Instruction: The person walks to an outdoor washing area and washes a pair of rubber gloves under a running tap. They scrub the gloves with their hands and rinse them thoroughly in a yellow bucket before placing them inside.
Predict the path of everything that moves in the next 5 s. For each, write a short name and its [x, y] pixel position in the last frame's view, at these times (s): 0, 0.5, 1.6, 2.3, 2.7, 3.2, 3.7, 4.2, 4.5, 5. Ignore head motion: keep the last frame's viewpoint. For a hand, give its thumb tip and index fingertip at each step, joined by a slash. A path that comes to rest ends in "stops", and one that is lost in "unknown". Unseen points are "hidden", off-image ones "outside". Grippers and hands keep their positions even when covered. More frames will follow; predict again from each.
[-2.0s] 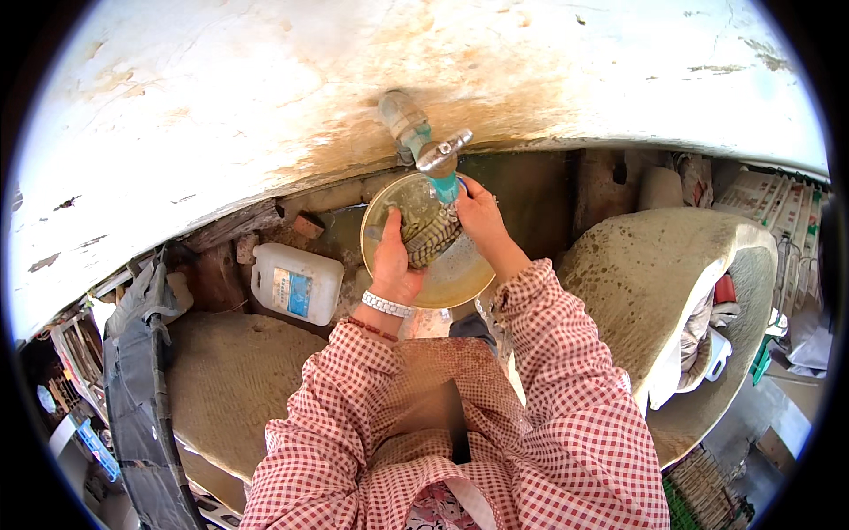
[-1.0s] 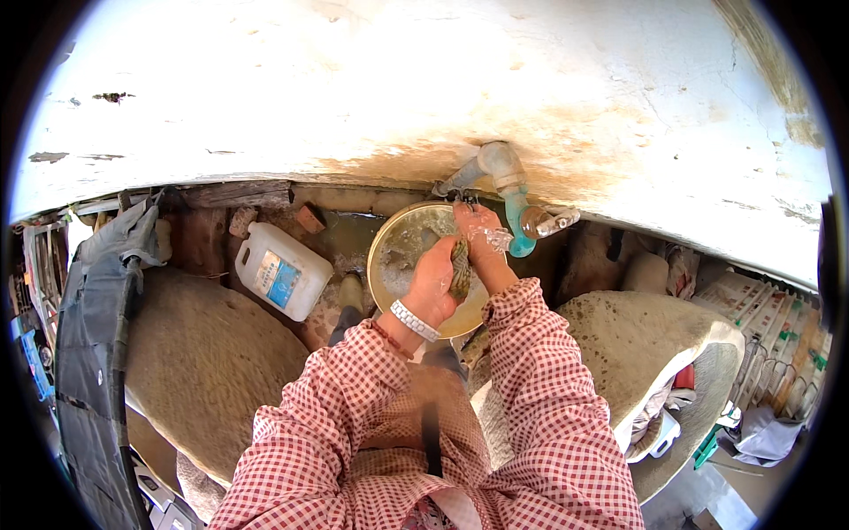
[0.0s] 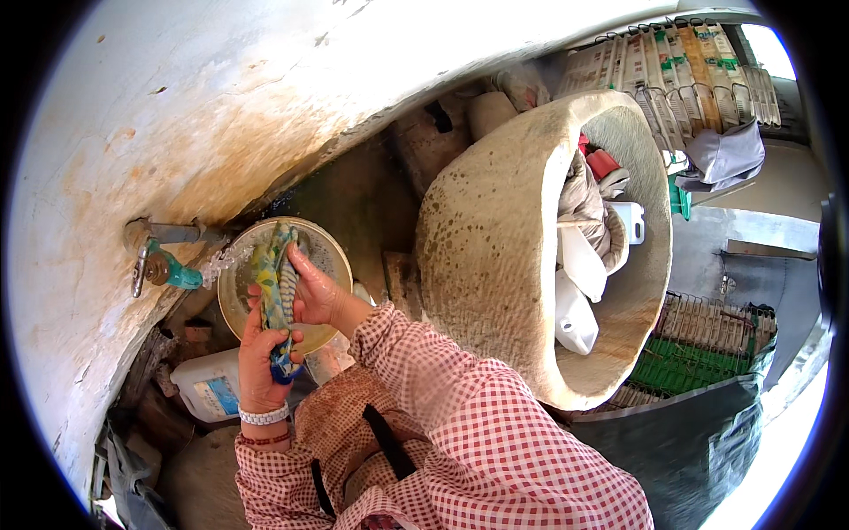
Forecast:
pair of yellow-green and blue rubber work gloves: [275, 291] [232, 332] [201, 295] [198, 314] [242, 286] [258, 284] [274, 289] [276, 296] [267, 291] hidden
left hand: [280, 332]/[272, 292] [212, 312]/[226, 301] [187, 294]/[204, 279] [204, 292]/[218, 283] [210, 286]/[227, 279] [229, 276]/[242, 278] [245, 279]/[258, 283] [236, 280]/[250, 285] [234, 278]/[251, 280] [216, 283]/[231, 275]
right hand: [290, 243]/[256, 263] [234, 350]/[242, 338] [193, 305]/[195, 291] [178, 324]/[206, 311] [218, 224]/[221, 247] [221, 222]/[227, 236] [246, 247]/[251, 238] [228, 259]/[238, 242] [235, 246]/[228, 261] [201, 301]/[223, 293]

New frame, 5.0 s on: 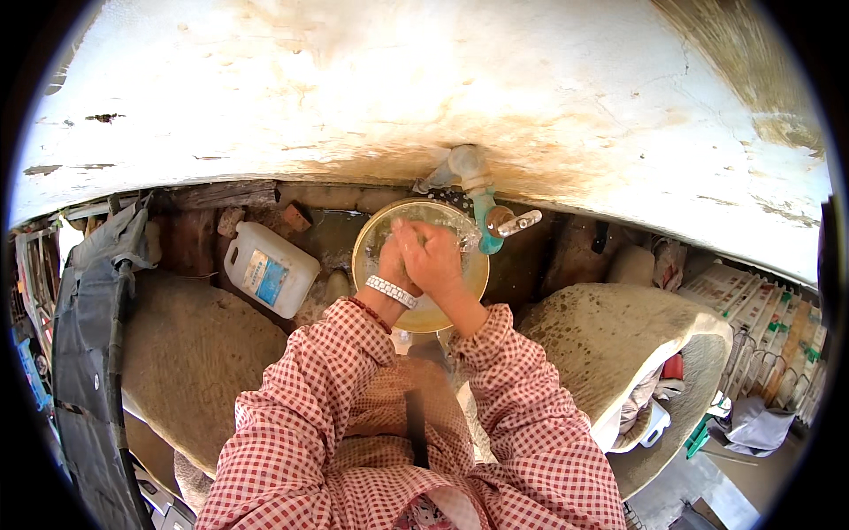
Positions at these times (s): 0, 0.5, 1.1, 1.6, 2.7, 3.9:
pair of yellow-green and blue rubber work gloves: hidden hidden [455, 269] [437, 266] [441, 257] [425, 289]
left hand: [404, 221]/[422, 229] [399, 231]/[418, 233] [441, 273]/[443, 262] [411, 244]/[420, 250] [416, 218]/[436, 239] [433, 251]/[432, 254]
right hand: [396, 227]/[410, 237] [384, 246]/[398, 246] [497, 216]/[464, 218] [467, 213]/[449, 215] [455, 207]/[454, 210] [439, 331]/[435, 323]

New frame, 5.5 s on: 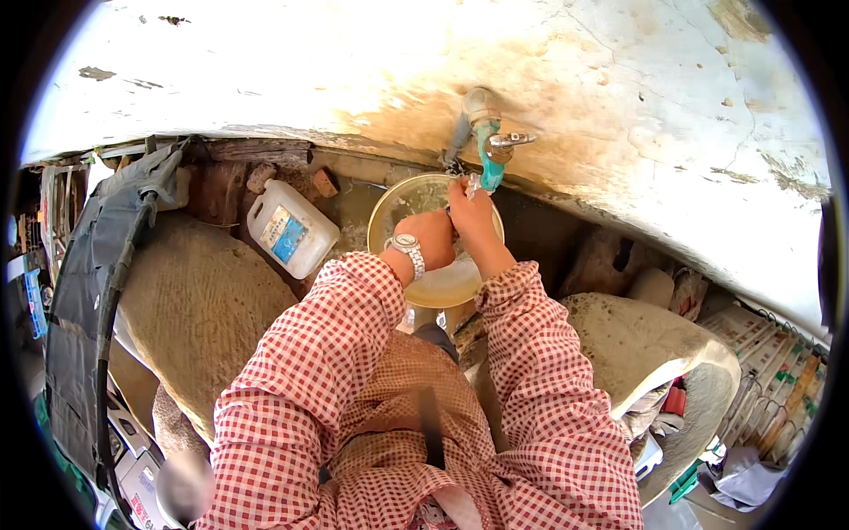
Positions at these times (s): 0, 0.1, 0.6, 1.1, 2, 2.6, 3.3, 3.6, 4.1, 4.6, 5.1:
pair of yellow-green and blue rubber work gloves: [452, 228] [447, 228] [353, 237] [253, 251] [190, 350] [184, 353] [178, 359] [181, 356] [186, 351] [185, 349] [181, 359]
left hand: [442, 241]/[436, 239] [441, 241]/[433, 238] [438, 268]/[430, 254] [248, 267]/[240, 252] [184, 363]/[173, 347] [179, 359]/[168, 348] [175, 363]/[165, 354] [178, 362]/[167, 352] [183, 359]/[171, 349] [180, 360]/[169, 348] [177, 365]/[163, 354]
right hand: [449, 183]/[448, 190] [447, 196]/[445, 191] [452, 255]/[446, 232] [489, 286]/[495, 278] [474, 453]/[469, 456] [584, 360]/[573, 368] [473, 237]/[492, 244] [525, 219]/[526, 232] [525, 274]/[537, 272] [528, 236]/[530, 241] [433, 271]/[442, 250]

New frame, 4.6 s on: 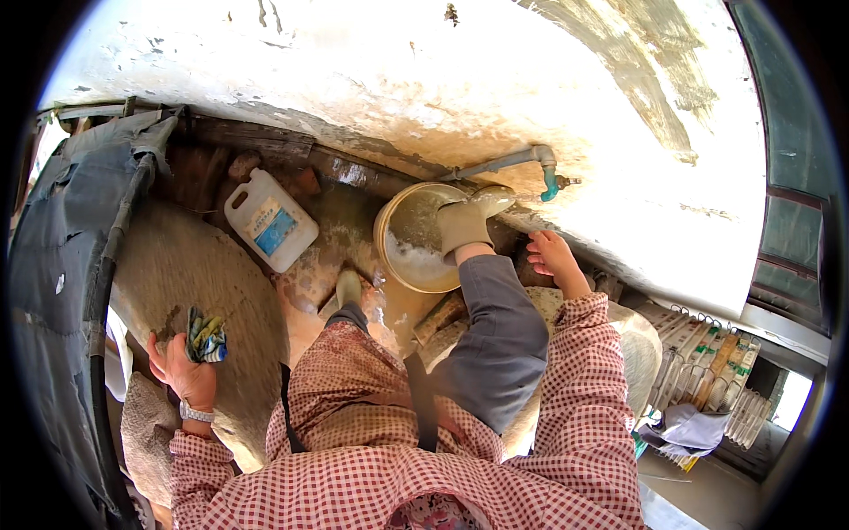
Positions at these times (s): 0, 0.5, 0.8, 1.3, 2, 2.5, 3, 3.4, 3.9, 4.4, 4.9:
pair of yellow-green and blue rubber work gloves: [206, 337] [198, 349] [192, 358] [194, 361] [194, 363] [188, 363] [181, 368] [186, 355] [185, 368] [184, 374] [203, 343]
left hand: [197, 350]/[187, 335] [192, 357]/[178, 343] [191, 362]/[173, 348] [191, 363]/[175, 350] [190, 365]/[174, 352] [186, 367]/[164, 352] [179, 373]/[157, 356] [183, 364]/[164, 345] [184, 372]/[165, 357] [178, 372]/[166, 356] [200, 346]/[189, 336]
right hand: [534, 234]/[530, 239] [439, 262]/[442, 247] [466, 210]/[476, 191] [457, 236]/[459, 218] [453, 229]/[453, 213] [483, 226]/[509, 211] [477, 183]/[501, 183] [458, 221]/[492, 205] [400, 255]/[416, 256] [406, 256]/[422, 245] [450, 257]/[456, 258]

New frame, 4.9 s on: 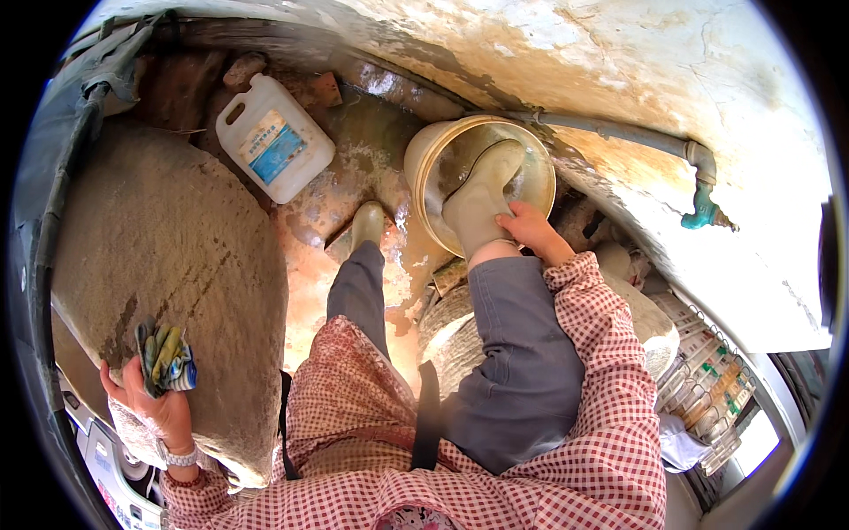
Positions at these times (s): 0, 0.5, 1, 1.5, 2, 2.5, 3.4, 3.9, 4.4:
left hand: [162, 360]/[144, 355] [160, 361]/[143, 356] [162, 363]/[142, 355] [156, 368]/[142, 361] [161, 363]/[137, 356] [154, 373]/[130, 365] [156, 369]/[122, 358] [166, 367]/[134, 360] [159, 363]/[129, 357]
right hand: [497, 218]/[504, 218] [484, 267]/[493, 267] [488, 281]/[496, 276] [506, 255]/[504, 262] [542, 220]/[542, 227] [512, 146]/[561, 144] [517, 133]/[555, 138] [529, 126]/[544, 129] [523, 140]/[524, 131]

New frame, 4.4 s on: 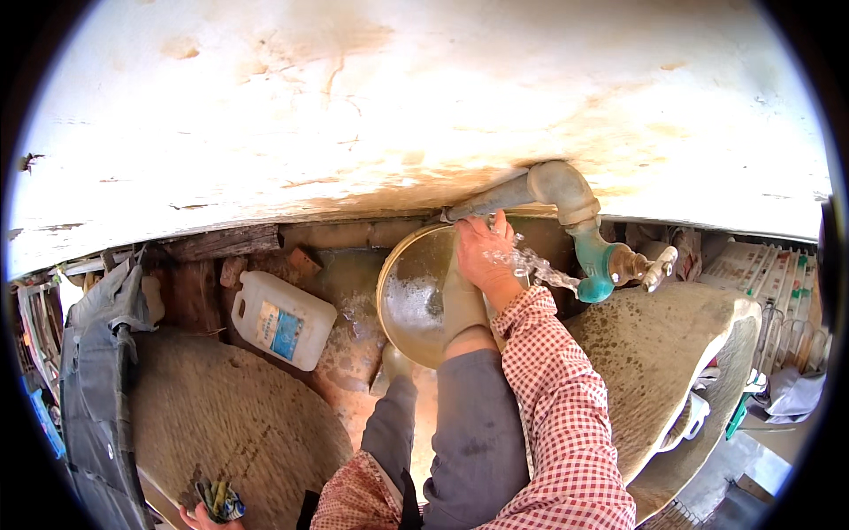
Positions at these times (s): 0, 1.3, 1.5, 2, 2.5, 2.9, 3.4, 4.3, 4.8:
pair of yellow-green and blue rubber work gloves: [220, 500] [229, 504] [230, 504] [233, 514] [233, 515] [231, 510] [219, 509] stops
left hand: [228, 504]/[205, 500] [225, 509]/[207, 502] [228, 510]/[211, 501] [235, 517]/[213, 510] [230, 520]/[209, 511] [227, 514]/[206, 506] [218, 512]/[193, 505] [221, 514]/[199, 507] [206, 515]/[182, 507]
right hand: [467, 239]/[464, 229] [466, 278]/[472, 262] [468, 307]/[465, 287] [497, 306]/[499, 296] [473, 258]/[469, 227] [480, 281]/[485, 282] [496, 250]/[474, 256] [484, 270]/[467, 281] [496, 239]/[473, 245]

